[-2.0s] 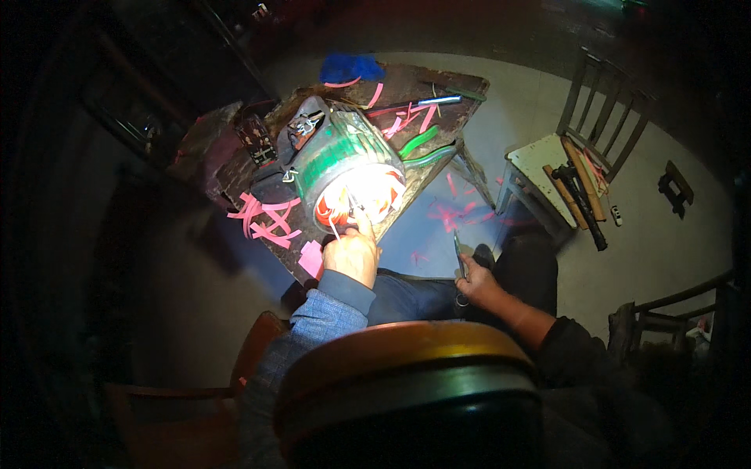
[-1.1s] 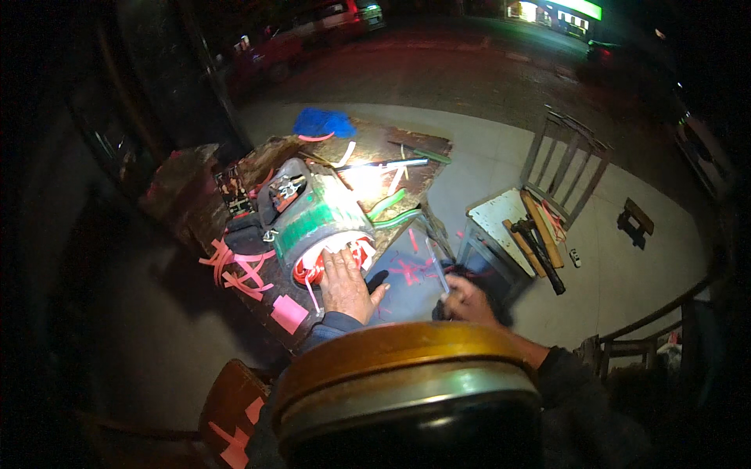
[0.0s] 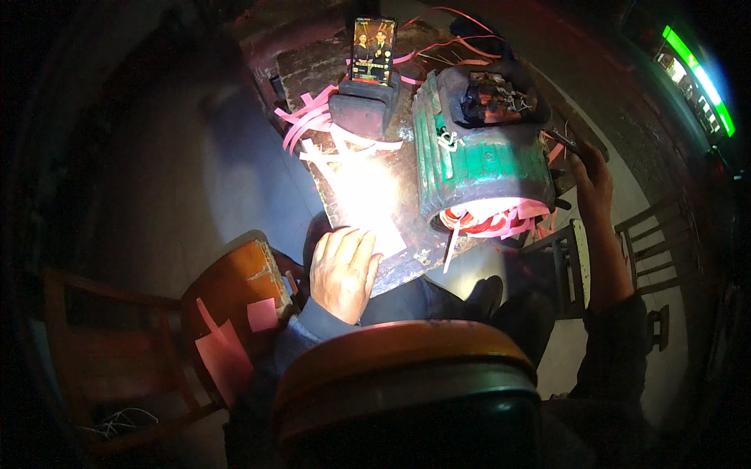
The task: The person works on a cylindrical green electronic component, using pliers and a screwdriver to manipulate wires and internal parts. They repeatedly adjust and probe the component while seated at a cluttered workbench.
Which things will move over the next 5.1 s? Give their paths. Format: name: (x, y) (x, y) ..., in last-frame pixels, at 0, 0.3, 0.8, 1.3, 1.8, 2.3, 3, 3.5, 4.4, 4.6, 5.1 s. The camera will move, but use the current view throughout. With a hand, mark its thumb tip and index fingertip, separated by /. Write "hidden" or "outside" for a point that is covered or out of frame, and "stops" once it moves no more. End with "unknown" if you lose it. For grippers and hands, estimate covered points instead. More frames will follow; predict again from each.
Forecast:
small pink insulation paper piece: (383, 239) (396, 247) (382, 259) (410, 293) (444, 307) (493, 274) (489, 222) (486, 222) (478, 226) stops
left hand: (379, 261)/(373, 231) (402, 290)/(387, 250) (371, 278)/(371, 266) (388, 301)/(390, 295) (426, 316)/(434, 312) (470, 269)/(472, 272) (499, 278)/(494, 216) (496, 277)/(495, 229) (486, 234)/(501, 233) (479, 235)/(493, 231) (484, 231)/(497, 232)
right hand: (572, 156)/(577, 141) (545, 270)/(542, 260) (458, 313)/(452, 302) (436, 333)/(433, 314) (456, 313)/(454, 315) (498, 274)/(500, 261) (504, 227)/(509, 215) (497, 233)/(500, 223) (495, 225)/(505, 219) (489, 229)/(504, 219) (499, 238)/(508, 229)

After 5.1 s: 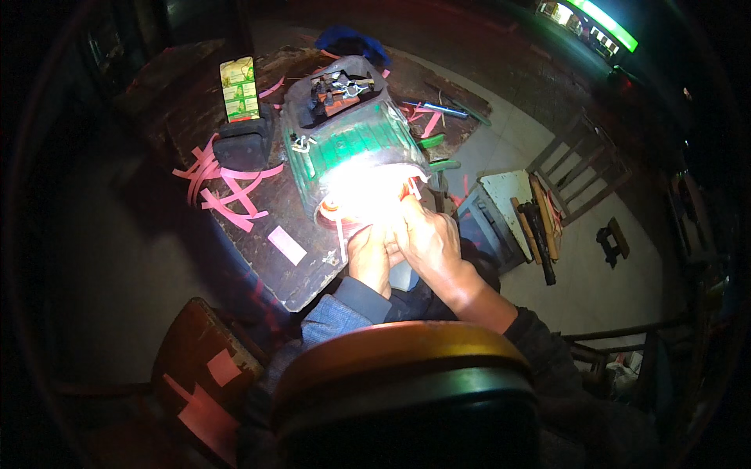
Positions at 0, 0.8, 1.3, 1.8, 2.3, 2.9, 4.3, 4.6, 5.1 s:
long metal scissors: (447, 101) (447, 101) (447, 101) (447, 101) (447, 101) (447, 101) (447, 101) (443, 103) (455, 119)
small pink insulation paper piece: (371, 213) (367, 222) (368, 221) (370, 228) (365, 229) (358, 230) (371, 231) stops
left hand: (382, 216)/(395, 213) (361, 228)/(373, 220) (361, 225)/(374, 219) (331, 236)/(309, 225) (348, 215)/(342, 215) (344, 230)/(338, 232) (351, 359)/(340, 332) (350, 358)/(341, 333) (370, 281)/(379, 278)
right hand: (396, 217)/(403, 206) (373, 225)/(382, 223) (373, 218)/(379, 211) (384, 212)/(390, 215) (367, 211)/(371, 212) (373, 228)/(378, 211) (408, 131)/(410, 131) (413, 129)/(413, 124) (481, 143)/(486, 119)

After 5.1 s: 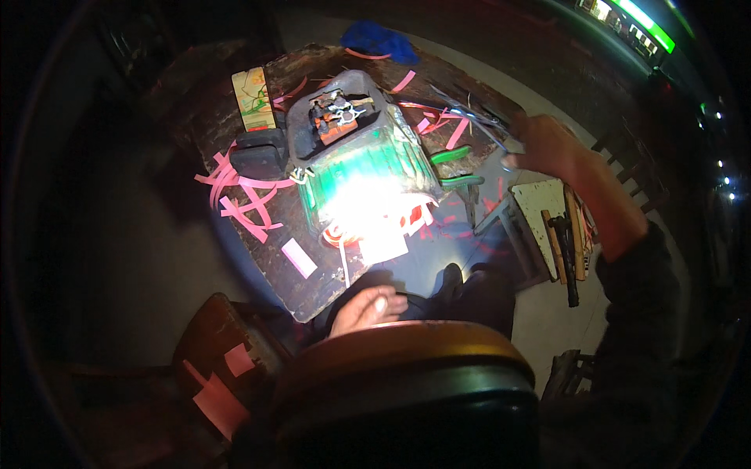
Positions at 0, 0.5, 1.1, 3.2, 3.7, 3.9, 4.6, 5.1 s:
long metal scissors: (481, 129) (505, 234) (469, 228) (552, 172) (494, 151) (489, 160) (498, 166) (540, 152)
small pink insulation paper piece: (383, 246) (380, 242) (381, 242) (285, 246) stops
left hand: (379, 298)/(392, 293) (375, 246)/(397, 247) (376, 247)/(391, 247) (299, 270)/(287, 253) (375, 243)/(397, 250) (377, 241)/(396, 246) (388, 230)/(400, 238) (345, 303)/(355, 298)
right hand: (508, 158)/(516, 130) (570, 244)/(559, 218) (519, 227)/(507, 208) (556, 228)/(561, 210) (513, 199)/(519, 181) (510, 204)/(516, 187) (517, 211)/(523, 195) (547, 196)/(554, 184)

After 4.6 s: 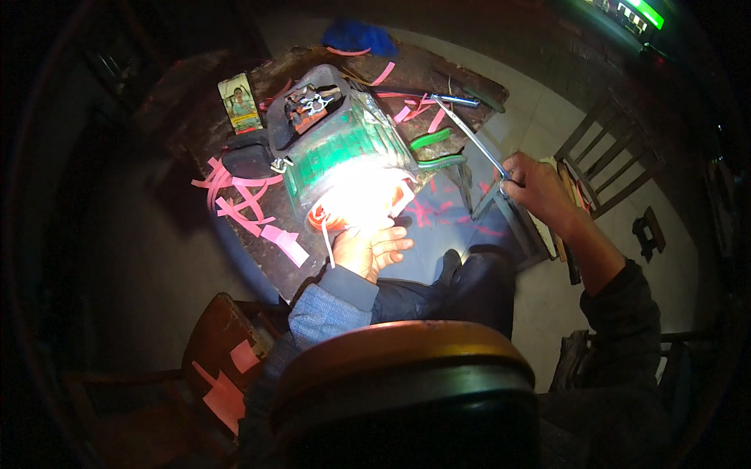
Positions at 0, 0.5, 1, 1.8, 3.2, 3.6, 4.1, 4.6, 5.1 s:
long metal scissors: (478, 143) (516, 128) (490, 97) (445, 81) (460, 86) stops
green-handled pliers: (433, 151) (433, 151) (433, 151) (433, 151) (415, 184) (403, 210) (396, 225) (336, 244) (319, 248)
left hand: (375, 215)/(389, 223) (339, 289)/(349, 285) (292, 324)/(298, 316) (254, 290)/(247, 271) (322, 131)/(323, 69) (329, 128)/(301, 78) (348, 94)/(329, 85) (308, 155)/(335, 86) (318, 126)/(330, 89)
right hand: (504, 188)/(509, 171) (533, 171)/(540, 158) (519, 123)/(524, 110) (456, 112)/(455, 99) (437, 208)/(438, 189) (410, 240)/(417, 220) (411, 256)/(406, 240) (334, 299)/(330, 285) (314, 307)/(308, 290)

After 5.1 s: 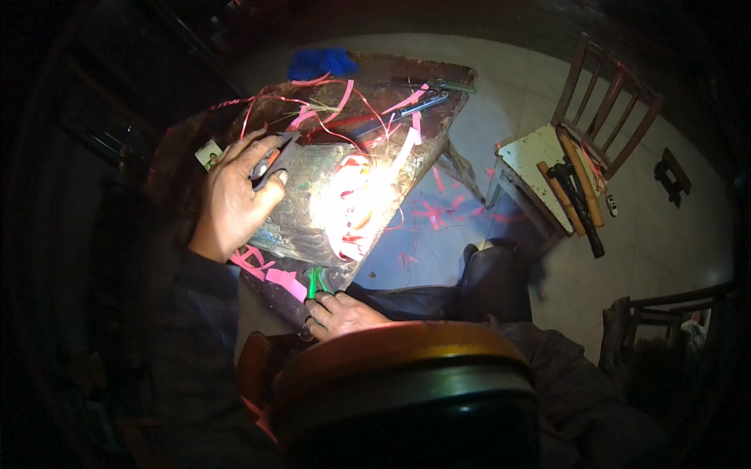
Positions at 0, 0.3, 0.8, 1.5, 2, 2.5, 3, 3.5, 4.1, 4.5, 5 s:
green-handled pliers: (317, 280) (301, 285) (297, 297) stops
large pink paper sheet: (254, 428) (254, 428) (254, 428) (254, 428) (254, 428) (254, 428) (254, 428) (254, 428) (266, 437) (287, 428) (298, 435)
left hand: (273, 179)/(275, 140) (263, 190)/(281, 140) (278, 190)/(240, 134) (406, 276)/(374, 235) (397, 270)/(371, 234) (413, 260)/(384, 222) (410, 270)/(387, 231) (392, 381)/(381, 361) (288, 436)/(273, 428) (336, 433)/(320, 424) (349, 434)/(329, 421)
right hand: (323, 335)/(317, 320) (301, 332)/(304, 325) (358, 319)/(347, 306) (380, 231)/(360, 222) (379, 232)/(368, 225) (370, 209)/(373, 183) (377, 203)/(380, 183) (422, 302)/(414, 288) (388, 356)/(379, 346) (345, 360)/(336, 348) (360, 382)/(352, 367)

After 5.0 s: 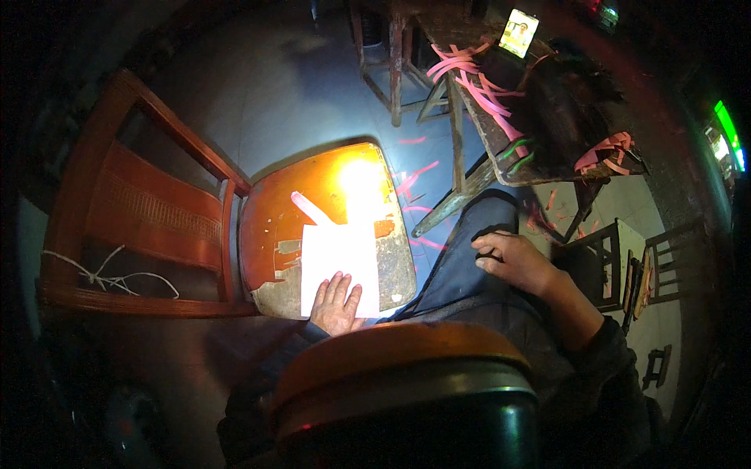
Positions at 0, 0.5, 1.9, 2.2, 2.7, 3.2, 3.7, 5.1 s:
long metal scissors: (636, 141) (636, 141) (636, 141) (636, 141) (636, 141) (636, 141) (638, 146) (604, 234)
large pink paper sheet: (340, 270) (313, 253) (300, 227) (301, 234) (309, 232) (308, 241) (308, 241) (313, 251)
left hand: (360, 316)/(357, 287) (262, 253)/(270, 233) (316, 227)/(310, 205) (321, 247)/(313, 237) (337, 250)/(330, 239) (388, 226)/(383, 214) (407, 215)/(403, 206) (349, 272)/(349, 268)
right hand: (481, 262)/(478, 245) (484, 281)/(480, 260) (441, 320)/(440, 306) (458, 338)/(456, 317) (466, 285)/(460, 265) (624, 215)/(617, 206) (641, 175)/(643, 170) (609, 264)/(612, 268)

